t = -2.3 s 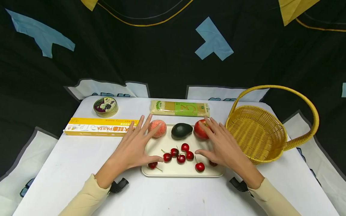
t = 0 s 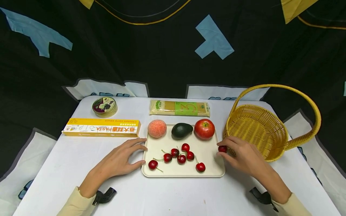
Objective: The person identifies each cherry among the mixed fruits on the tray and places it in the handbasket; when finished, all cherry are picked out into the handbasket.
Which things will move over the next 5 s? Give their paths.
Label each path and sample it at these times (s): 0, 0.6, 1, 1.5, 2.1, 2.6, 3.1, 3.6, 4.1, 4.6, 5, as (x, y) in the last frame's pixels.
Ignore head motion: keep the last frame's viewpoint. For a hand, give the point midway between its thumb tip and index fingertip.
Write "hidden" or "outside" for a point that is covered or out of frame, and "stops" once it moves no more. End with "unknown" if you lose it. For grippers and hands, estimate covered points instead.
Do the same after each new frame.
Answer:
dark red cherry: (223, 149) (236, 133) (239, 131) stops
right hand: (214, 150) (228, 136) (232, 132) (234, 131) (234, 131) (234, 130) (235, 129) (227, 130) (217, 142) (205, 156) (198, 166)

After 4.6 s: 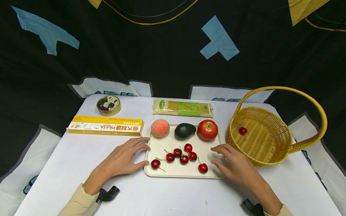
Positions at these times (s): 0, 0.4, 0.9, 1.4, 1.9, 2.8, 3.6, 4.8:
red cherry: (203, 168) (203, 168) (204, 169) (207, 167) (220, 152) (243, 136) (242, 135) (244, 133)
right hand: (207, 157) (200, 166) (198, 172) (201, 170) (214, 154) (238, 137) (236, 136) (238, 134)

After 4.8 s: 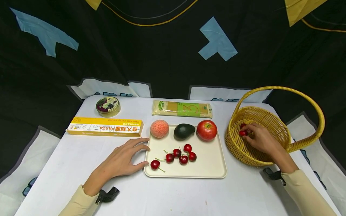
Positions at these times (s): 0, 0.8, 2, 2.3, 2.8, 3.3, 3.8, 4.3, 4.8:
red cherry: (192, 157) (192, 157) (192, 157) (192, 157) (193, 157) (194, 158) (202, 152) (218, 140) (235, 132)
right hand: (237, 134) (236, 132) (199, 152) (192, 156) (187, 159) (189, 160) (197, 153) (213, 142) (231, 134)

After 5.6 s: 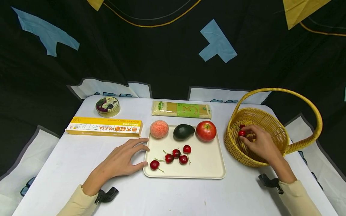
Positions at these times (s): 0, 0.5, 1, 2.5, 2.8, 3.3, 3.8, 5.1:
red cherry: (187, 149) (187, 149) (187, 149) (187, 149) (187, 149) (187, 149) (187, 149) (199, 146)
right hand: (236, 134) (237, 135) (235, 136) (221, 128) (208, 131) (191, 143) (183, 153) (195, 147)

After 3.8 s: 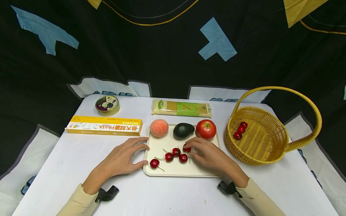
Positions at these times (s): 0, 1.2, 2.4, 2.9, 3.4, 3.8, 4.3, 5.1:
red cherry: (187, 148) (199, 144) (236, 134) (239, 135) (238, 137) (238, 138) (237, 138) hidden
right hand: (183, 151) (195, 146) (228, 135) (232, 135) (231, 137) (230, 139) (230, 139) (221, 128)

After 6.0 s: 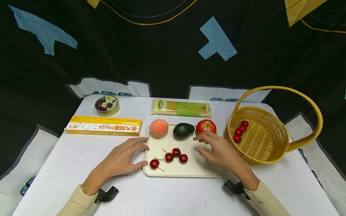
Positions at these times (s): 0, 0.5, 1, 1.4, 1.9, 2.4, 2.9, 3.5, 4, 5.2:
dark red cherry: (183, 158) (183, 158) (183, 161) (187, 160) (195, 149) (216, 136) (234, 132) (248, 131) (251, 130) (249, 134)
right hand: (190, 145) (180, 159) (178, 163) (180, 162) (189, 151) (209, 137) (228, 133) (241, 131) stops

